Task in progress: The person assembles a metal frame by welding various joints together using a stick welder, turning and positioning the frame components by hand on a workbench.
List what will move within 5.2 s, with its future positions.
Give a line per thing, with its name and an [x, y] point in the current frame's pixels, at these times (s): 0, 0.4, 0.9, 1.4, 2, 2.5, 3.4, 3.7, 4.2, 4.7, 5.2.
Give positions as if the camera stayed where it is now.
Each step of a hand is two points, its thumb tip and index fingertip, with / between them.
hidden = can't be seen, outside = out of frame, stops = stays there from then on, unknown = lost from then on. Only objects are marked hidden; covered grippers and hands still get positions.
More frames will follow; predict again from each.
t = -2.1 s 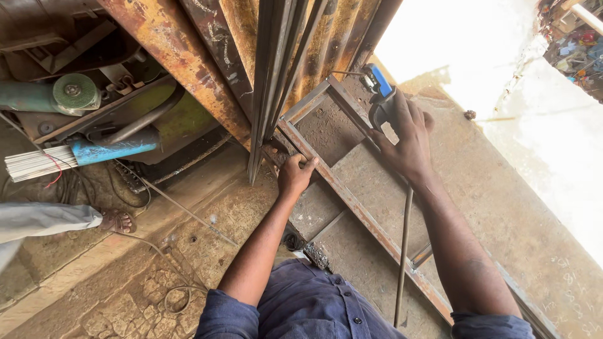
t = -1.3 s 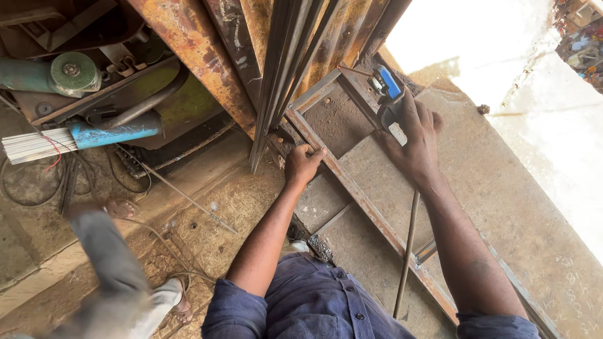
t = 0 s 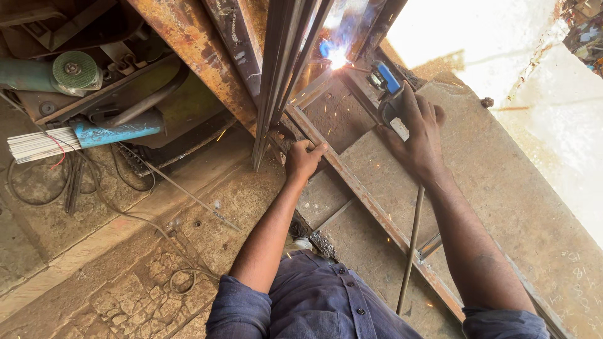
blue and black welding electrode holder: [390, 92] [391, 92] [389, 94] [389, 91] [349, 120] [348, 119] [345, 117] [345, 117] [343, 116] [342, 118] [408, 119]
right hand: [380, 129]/[409, 81] [380, 129]/[408, 82] [381, 130]/[407, 83] [379, 131]/[397, 88] [351, 160]/[362, 108] [350, 157]/[362, 107] [345, 155]/[359, 105] [346, 156]/[358, 107] [343, 155]/[357, 106] [341, 154]/[357, 105] [389, 155]/[418, 118]

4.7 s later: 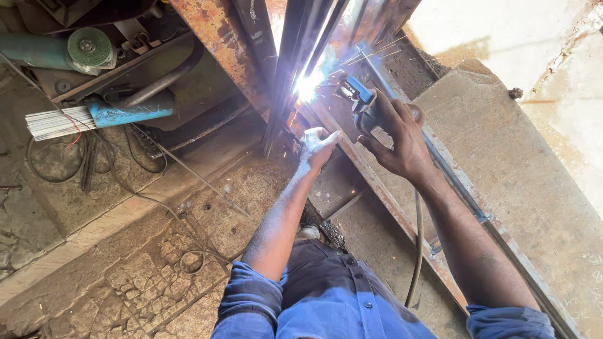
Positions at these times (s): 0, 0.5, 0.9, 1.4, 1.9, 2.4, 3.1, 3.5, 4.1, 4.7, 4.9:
blue and black welding electrode holder: [363, 102] [435, 104] [580, 308] outside outside outside outside outside outside [548, 336] [529, 321]
ladder-shaped steel frame: [430, 213] [439, 214] [448, 240] [478, 264] [509, 316] outside outside [521, 326] [468, 279] [453, 263] [447, 256]
left hand: [341, 133]/[331, 144] [343, 134]/[333, 143] [363, 165]/[355, 154] [393, 227]/[400, 215] [398, 222]/[404, 213] [440, 235]/[438, 225] [472, 189]/[455, 172] [470, 190]/[485, 176] [440, 179]/[455, 177] [416, 192]/[424, 168] [407, 191]/[422, 166]
right hand: [360, 141]/[379, 88] [412, 142]/[446, 103] outside/[577, 304] outside outside outside outside outside outside [507, 338]/[552, 338] [493, 326]/[541, 323]

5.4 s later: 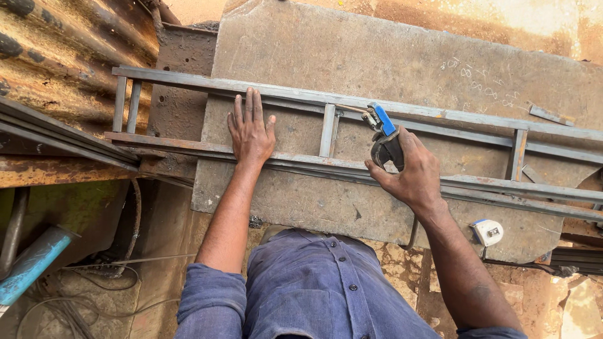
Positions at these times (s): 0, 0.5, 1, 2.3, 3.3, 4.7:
left hand: [273, 119]/[256, 92] [273, 118]/[256, 92] [279, 128]/[266, 129] [291, 142]/[274, 151] [296, 133]/[270, 107] [296, 132]/[270, 106]
right hand: [370, 163]/[396, 128] [370, 161]/[396, 128] [373, 162]/[399, 129] [373, 167]/[393, 140] [368, 165]/[389, 137] [365, 165]/[384, 136]

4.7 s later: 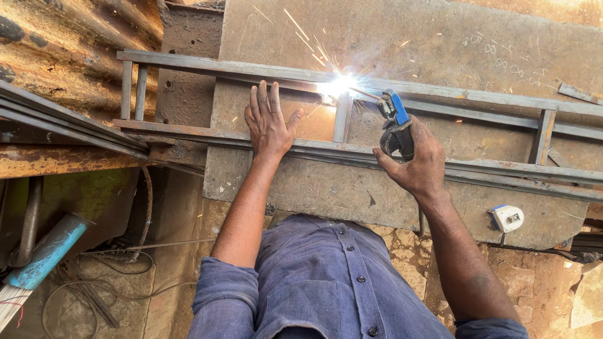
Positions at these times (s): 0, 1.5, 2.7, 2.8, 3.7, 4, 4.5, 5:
blue and black welding electrode holder: [397, 122] [430, 174] [386, 211] [386, 211] [384, 209] [382, 208] stops
right hand: [377, 150]/[400, 118] [394, 189]/[417, 170] [366, 228]/[385, 197] [367, 229]/[383, 199] [363, 228]/[379, 199] [362, 228]/[381, 196] stops

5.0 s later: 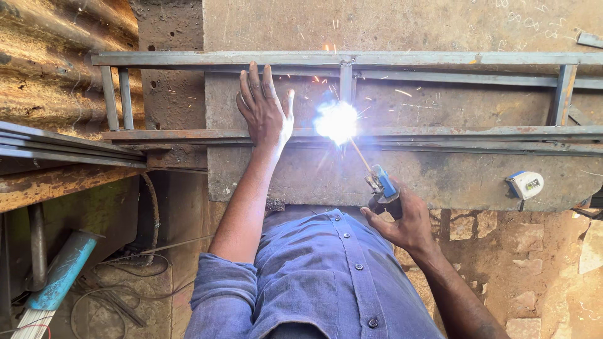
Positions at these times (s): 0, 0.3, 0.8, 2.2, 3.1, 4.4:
blue and black welding electrode holder: [383, 190] [391, 185] [382, 46] [97, 29] [104, 26] [107, 32]
ladder-shaped steel frame: [360, 96] [363, 96] [353, 102] [323, 88] stops
left hand: [291, 92]/[264, 65] [282, 92]/[258, 64] [267, 93]/[237, 67] [259, 68]/[222, 46] [258, 65]/[220, 44] [239, 80]/[209, 57]
right hand: [365, 212]/[379, 180] [372, 208]/[387, 173] [361, 88]/[365, 35] [126, 70]/[104, 17] [134, 69]/[108, 3] [138, 70]/[109, 12]

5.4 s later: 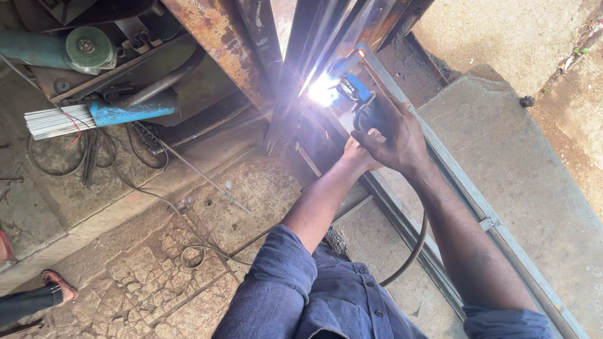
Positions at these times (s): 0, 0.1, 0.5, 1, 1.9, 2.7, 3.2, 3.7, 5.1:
blue and black welding electrode holder: [363, 101] [362, 99] [362, 97] [364, 91] [358, 92] [360, 91] [357, 92] stops
left hand: [398, 150]/[396, 127] [399, 150]/[397, 128] [400, 150]/[397, 125] [401, 149]/[397, 123] [400, 147]/[398, 117] [403, 149]/[398, 109] [403, 151]/[397, 113] [402, 149]/[400, 114] [401, 148]/[397, 121]
right hand: [357, 134]/[373, 99] [356, 133]/[369, 102] [360, 130]/[380, 85] [361, 127]/[381, 83] [353, 128]/[377, 82] [357, 125]/[377, 83] [352, 125]/[373, 84] [348, 123]/[369, 80] [349, 122]/[366, 83]

